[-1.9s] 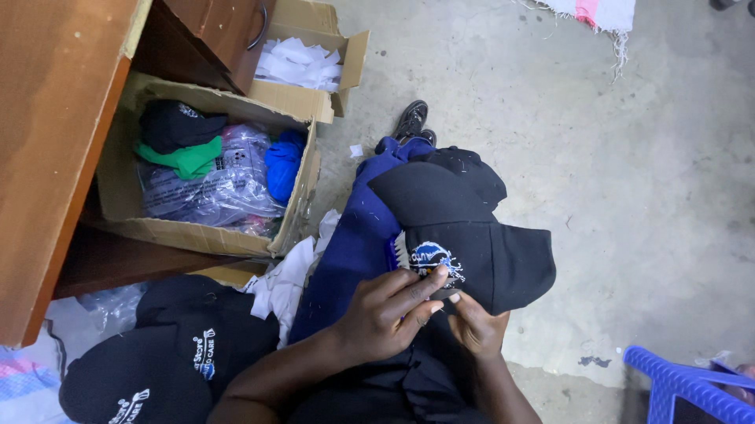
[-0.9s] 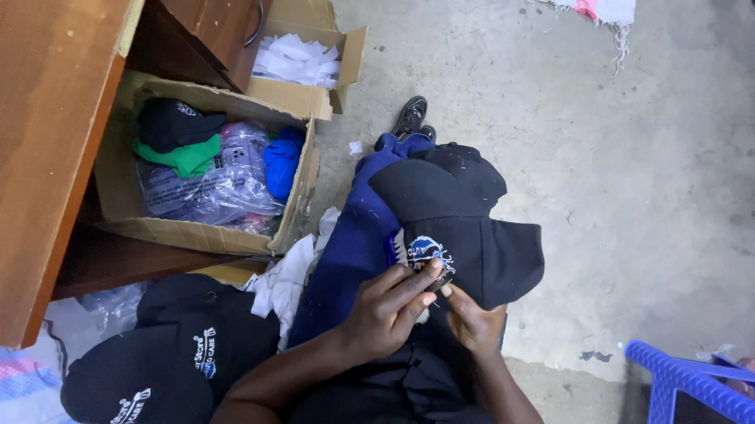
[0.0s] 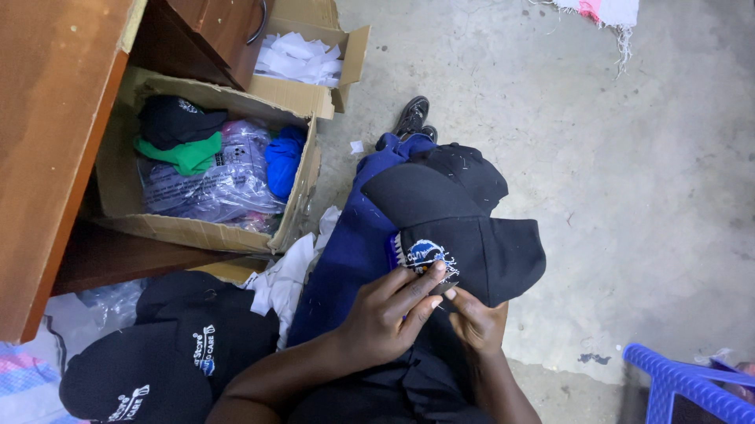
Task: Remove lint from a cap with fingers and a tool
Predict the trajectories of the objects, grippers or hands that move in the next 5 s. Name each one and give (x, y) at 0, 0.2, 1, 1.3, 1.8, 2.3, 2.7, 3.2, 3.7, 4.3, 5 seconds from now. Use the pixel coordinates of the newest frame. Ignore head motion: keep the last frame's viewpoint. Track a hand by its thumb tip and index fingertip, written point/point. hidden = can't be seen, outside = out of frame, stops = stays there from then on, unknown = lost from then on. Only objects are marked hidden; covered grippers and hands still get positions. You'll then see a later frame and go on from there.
black cap with embroidered logo: (457, 240) (457, 240) (449, 243) (455, 245) (459, 248) (459, 244) (467, 249) (466, 247) (466, 247) (468, 244) (472, 247)
pink thread snips: (427, 286) (427, 286) (425, 284) (426, 288) (427, 294) (429, 300) (432, 303) (430, 297) hidden hidden hidden
left hand: (435, 304)/(442, 272) (433, 305)/(442, 271) (429, 300)/(431, 272) (433, 299)/(442, 278) (438, 308)/(445, 284) (438, 316)/(445, 284) (440, 321)/(448, 285) (440, 318)/(442, 283) (441, 311)/(445, 287) (446, 311)/(447, 283) (434, 318)/(442, 283)
right hand: (445, 298)/(455, 282) (446, 295)/(461, 273) (439, 314)/(441, 297) (445, 299)/(456, 288) (446, 303)/(470, 275) (450, 308)/(453, 286) (453, 311)/(472, 285) (450, 304)/(450, 284) (455, 309)/(434, 293) (455, 305)/(439, 295) (451, 306)/(466, 281)

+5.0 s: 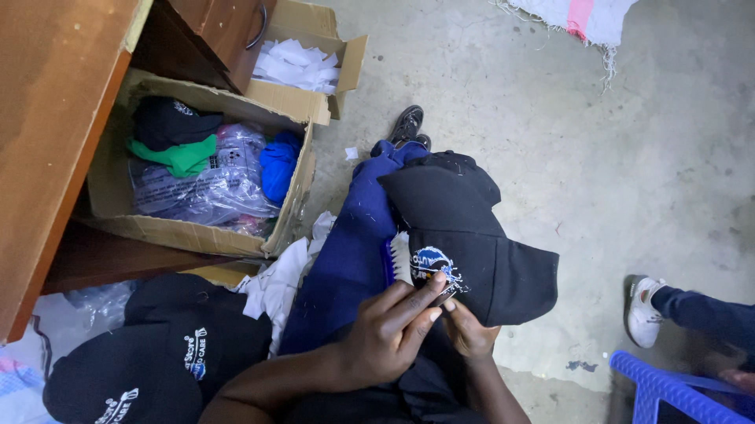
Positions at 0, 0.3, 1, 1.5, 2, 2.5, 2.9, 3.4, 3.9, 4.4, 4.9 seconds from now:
black cap with embroidered logo: (467, 252) (465, 252) (467, 252) (448, 248) (446, 253) (445, 255) (440, 256) (442, 250) (455, 244) (463, 244) (455, 243)
pink thread snips: hidden hidden hidden (414, 284) (416, 289) (408, 283) (410, 284) (406, 279) (420, 298) (422, 296) (413, 297)
left hand: (434, 318)/(442, 284) (438, 312)/(442, 288) (439, 312)/(445, 289) (428, 299)/(436, 275) (428, 305)/(435, 279) (416, 296)/(426, 277) (418, 297)/(420, 278) (419, 295)/(424, 271) (426, 314)/(431, 284) (424, 314)/(434, 281) (425, 304)/(435, 287)
right hand: (446, 309)/(460, 285) (448, 311)/(432, 305) (449, 313)/(463, 325) (457, 307)/(446, 311) (460, 317)/(437, 315) (456, 315)/(438, 308) (451, 314)/(465, 268) (453, 307)/(461, 271) (477, 299)/(498, 260) (470, 303)/(498, 268) (482, 296)/(490, 268)

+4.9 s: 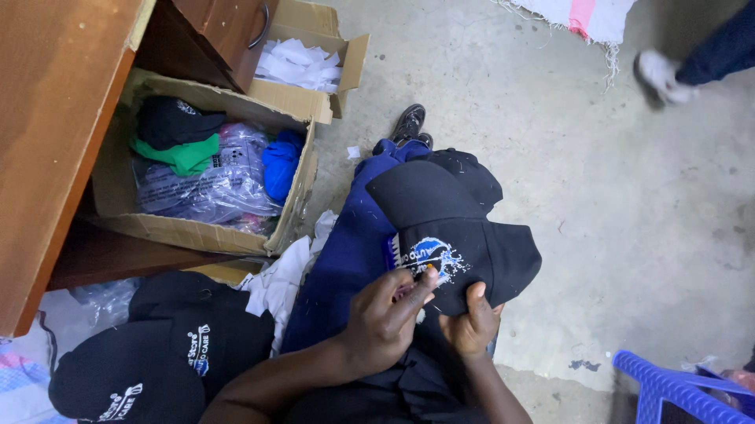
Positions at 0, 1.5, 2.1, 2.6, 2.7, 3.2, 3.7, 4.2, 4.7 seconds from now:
black cap with embroidered logo: (455, 239) (470, 244) stops
pink thread snips: (413, 291) (428, 293) stops
left hand: (425, 298)/(435, 281) (433, 311)/(440, 281) (434, 313)/(441, 280) (434, 310)/(443, 279) (435, 311)/(444, 280) (434, 311)/(442, 276) (433, 307)/(437, 283) (428, 302)/(441, 281) (435, 311)/(444, 279)
right hand: (483, 291)/(490, 263) (494, 304)/(500, 264) (493, 310)/(497, 276) (494, 308)/(509, 270) (494, 308)/(507, 273) stops

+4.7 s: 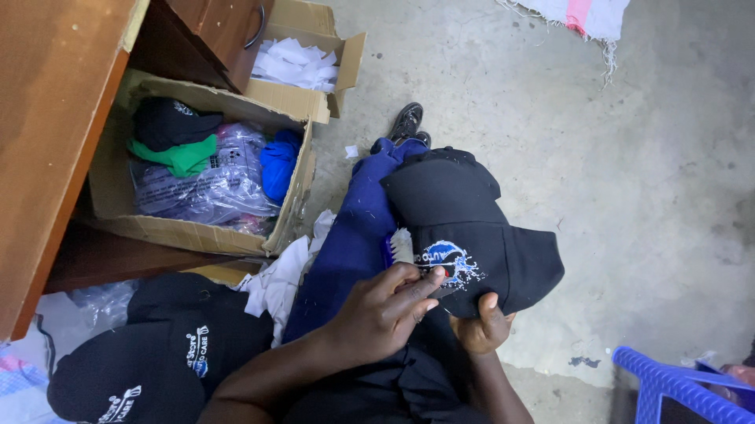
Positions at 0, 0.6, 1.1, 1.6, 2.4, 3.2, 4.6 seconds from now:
black cap with embroidered logo: (472, 243) (472, 245) (472, 247) (462, 241) (435, 230) (453, 209) (473, 215)
pink thread snips: (429, 292) (428, 292) (428, 292) (405, 285) hidden hidden (473, 276)
blue brush with white bristles: (399, 249) (399, 249) (399, 249) (399, 249) (399, 249) (399, 249) (398, 273)
left hand: (433, 310)/(442, 278) (433, 305)/(442, 282) (434, 307)/(436, 284) (438, 326)/(434, 260) (416, 279)/(438, 248) (442, 272)/(456, 242) (389, 297)/(388, 295)
right hand: (492, 301)/(501, 270) (490, 308)/(498, 275) (488, 313)/(501, 274) (473, 303)/(504, 274) (449, 296)/(441, 275) (496, 259)/(472, 226) (480, 264)/(511, 238)

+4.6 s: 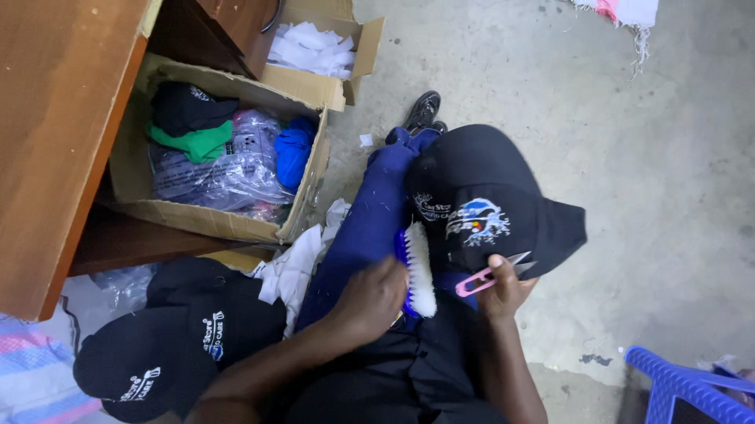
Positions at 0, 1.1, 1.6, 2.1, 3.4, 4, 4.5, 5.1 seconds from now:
black cap with embroidered logo: (493, 212) (483, 231) (487, 229) (478, 241) (497, 239) (501, 238) stops
pink thread snips: (491, 274) (468, 300) (469, 299) (461, 305) (469, 306) stops
blue brush with white bristles: (415, 271) (383, 299) stops
left hand: (405, 293)/(403, 291) (416, 256)/(442, 289) (426, 266)/(431, 296) (432, 247)/(416, 288) (435, 258)/(410, 294) (437, 255)/(418, 284) (436, 262)/(415, 289) (438, 262)/(419, 288)
right hand: (499, 262)/(532, 238) (465, 287)/(484, 266) (466, 288)/(482, 272) (457, 293)/(456, 296) (470, 293)/(477, 291) (471, 297)/(485, 279) (479, 297)/(511, 279) (475, 296)/(494, 284)

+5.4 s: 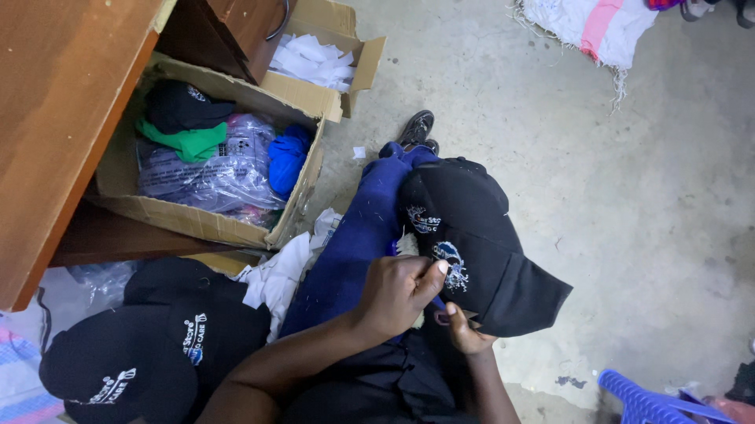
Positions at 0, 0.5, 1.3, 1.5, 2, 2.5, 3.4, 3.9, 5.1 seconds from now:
black cap with embroidered logo: (487, 257) (479, 256) (479, 249) (480, 250) (479, 245) (481, 244) (476, 237) (473, 237) (440, 241)
pink thread snips: (455, 319) (452, 319) (467, 321) (466, 322) (475, 320) (476, 320) (483, 315) (491, 314) (451, 313)
left hand: (445, 271)/(421, 295) (444, 261)/(421, 286) (431, 247)/(404, 276) (435, 252)/(408, 276) (426, 247)/(403, 273) (430, 245)/(403, 272) (439, 260)/(414, 290) (427, 256)/(401, 287) (401, 227)/(415, 215)
right hand: (454, 307)/(470, 291) (448, 311)/(457, 299) (469, 316)/(502, 283) (464, 316)/(493, 287) (481, 313)/(515, 268) (482, 313)/(518, 266) (492, 306)/(507, 251) (491, 304)/(507, 243) (444, 308)/(446, 269)

